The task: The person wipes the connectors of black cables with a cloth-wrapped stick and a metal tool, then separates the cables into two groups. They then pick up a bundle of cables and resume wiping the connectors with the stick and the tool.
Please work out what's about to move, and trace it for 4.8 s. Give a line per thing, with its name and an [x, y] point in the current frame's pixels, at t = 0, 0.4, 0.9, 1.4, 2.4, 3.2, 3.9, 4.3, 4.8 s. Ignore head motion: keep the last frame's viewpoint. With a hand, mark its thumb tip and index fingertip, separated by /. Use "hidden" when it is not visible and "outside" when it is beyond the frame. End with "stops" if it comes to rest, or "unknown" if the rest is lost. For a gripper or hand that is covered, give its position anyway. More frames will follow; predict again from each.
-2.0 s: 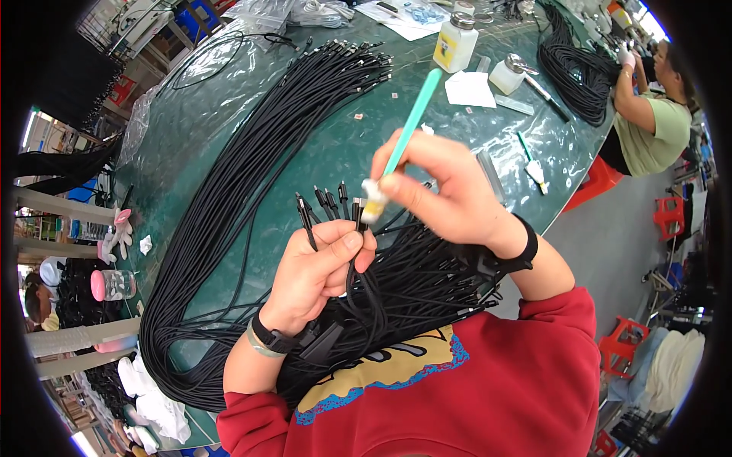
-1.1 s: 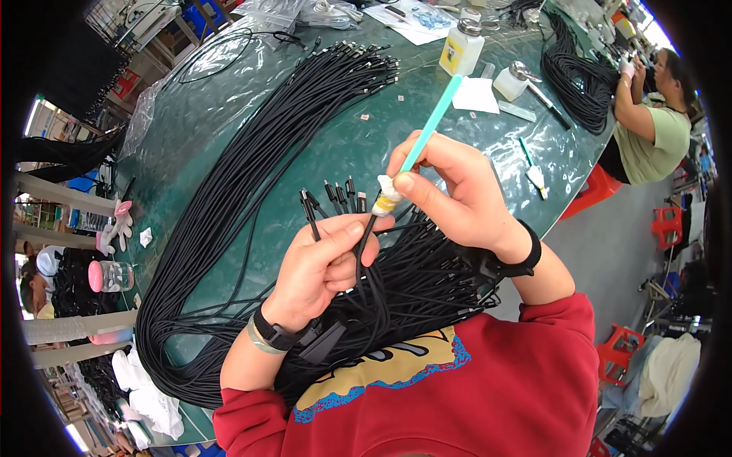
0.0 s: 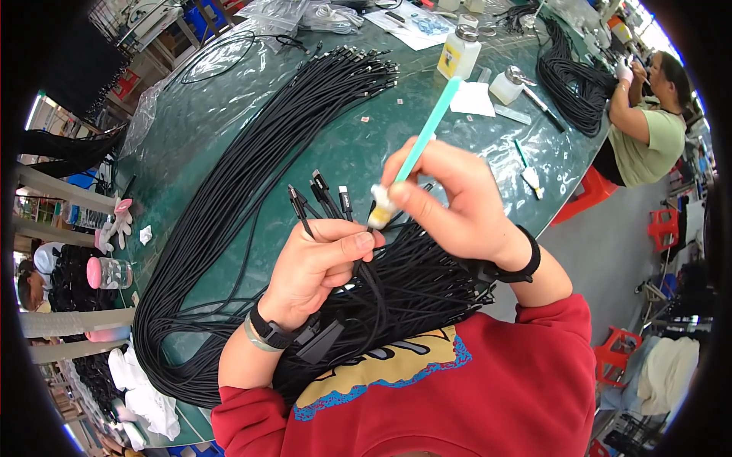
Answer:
teal stick with yellow-stained cloth tip: [414, 154] [408, 150] [425, 136] stops
handful of black cables with connectors: [344, 242] [341, 243] [348, 240] [361, 216] [353, 218] [352, 214] [357, 214] [359, 210] [368, 209]
left hand: [365, 236]/[376, 237] [369, 241]/[371, 239] [370, 231]/[380, 235] [351, 221]/[369, 234] [322, 195]/[326, 174] [328, 206]/[314, 196] [324, 207]/[327, 198] [328, 210]/[334, 187] [354, 224]/[338, 174]
right hand: [399, 181]/[397, 172] [395, 175]/[391, 171] [425, 152]/[425, 153] [344, 183]/[333, 204] [331, 238]/[334, 236] [336, 230]/[332, 232] [346, 233]/[337, 230] [344, 243]/[373, 223] [334, 213]/[344, 210]

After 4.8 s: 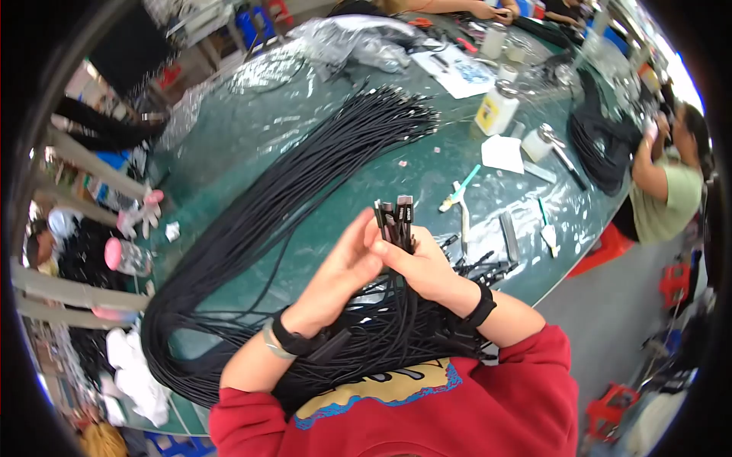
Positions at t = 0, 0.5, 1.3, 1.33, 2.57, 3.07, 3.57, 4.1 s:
green stick with white cloth tip: [548, 228] [548, 228] [545, 224] [545, 225] [441, 222] [445, 233] [450, 225] [455, 231]
handful of black cables with connectors: [399, 254] [442, 297] [403, 346] [409, 341] [362, 309] [357, 308] [356, 304] [360, 301]
left hand: [386, 265]/[375, 216] [449, 314]/[441, 336] [427, 317]/[439, 330] [430, 318]/[442, 330] [394, 290]/[400, 279] [389, 285]/[391, 270] [389, 282]/[392, 270] [391, 277]/[396, 270]
right hand: [369, 253]/[377, 250] [453, 232]/[431, 224] [544, 229]/[547, 224] [550, 230]/[553, 226] [431, 250]/[418, 244] [410, 269]/[412, 248] [413, 261]/[418, 242] [413, 264]/[418, 242]

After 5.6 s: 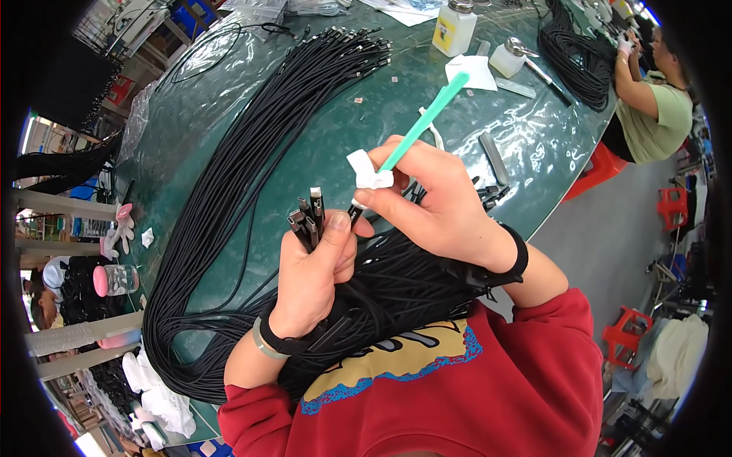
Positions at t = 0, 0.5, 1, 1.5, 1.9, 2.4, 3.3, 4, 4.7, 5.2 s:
green stick with white cloth tip: [409, 141] [423, 166] [428, 146] [407, 170] [418, 140] [423, 135] [472, 137] [425, 173] [419, 149] [445, 137]
handful of black cables with connectors: hidden [324, 252] [328, 254] [332, 251] [332, 249] [335, 252] [338, 246] [332, 271] [333, 268] [328, 260]
right hand: [369, 197]/[368, 175] [372, 202]/[368, 178] [379, 186]/[377, 164] [370, 210]/[361, 189] [373, 199]/[367, 177] [382, 183]/[380, 160] [412, 181]/[414, 156] [377, 215]/[370, 192] [378, 204]/[372, 180] [392, 191]/[392, 165]

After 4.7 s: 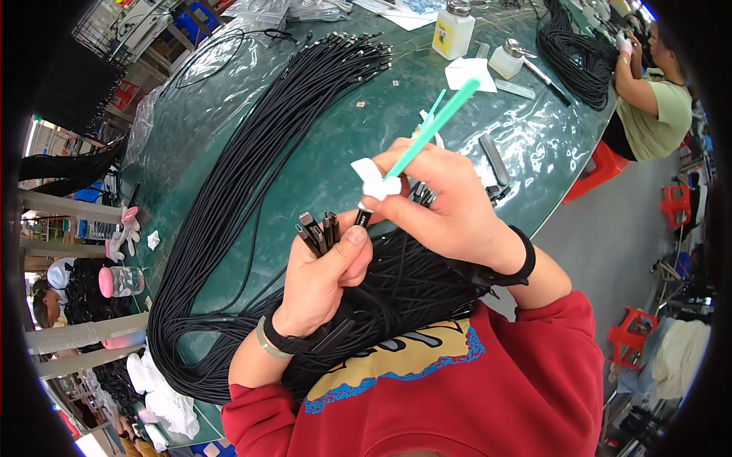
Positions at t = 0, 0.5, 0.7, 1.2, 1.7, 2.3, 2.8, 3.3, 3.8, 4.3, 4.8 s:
green stick with white cloth tip: [416, 147] [445, 133] [447, 147] [397, 202] [399, 170] [418, 173] [442, 148] [449, 156] [506, 141] [495, 137] [495, 137]
metal blade tool with white-wrapped handle: [439, 142] [439, 142] [439, 142] [439, 142] [439, 142] [439, 142] [439, 142] [439, 142] [439, 142] [452, 148] [392, 217]
left hand: [358, 225]/[380, 215] [352, 225]/[385, 215] [350, 222]/[381, 214] [368, 232]/[370, 226] [368, 230]/[369, 226] [369, 229]/[371, 223] [361, 215]/[374, 218] [351, 213]/[370, 229] [357, 214]/[367, 199] [357, 226]/[379, 210] [366, 238]/[387, 224]
right hand: [378, 202]/[372, 179] [391, 189]/[391, 164] [402, 195]/[402, 170] [375, 212]/[367, 198] [372, 197]/[366, 180] [381, 190]/[374, 172] [393, 185]/[391, 164] [385, 197]/[381, 172] [501, 145]/[512, 141] [456, 155]/[468, 162] [426, 230]/[420, 216]

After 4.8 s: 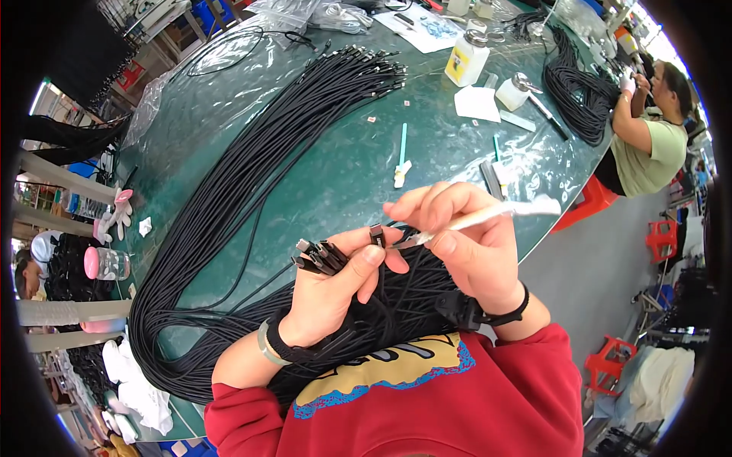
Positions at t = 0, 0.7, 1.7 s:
metal blade tool with white-wrapped handle: [474, 218] [461, 243] [466, 247]
right hand: [441, 242]/[433, 229] [426, 250]/[420, 242] [416, 251]/[413, 246]

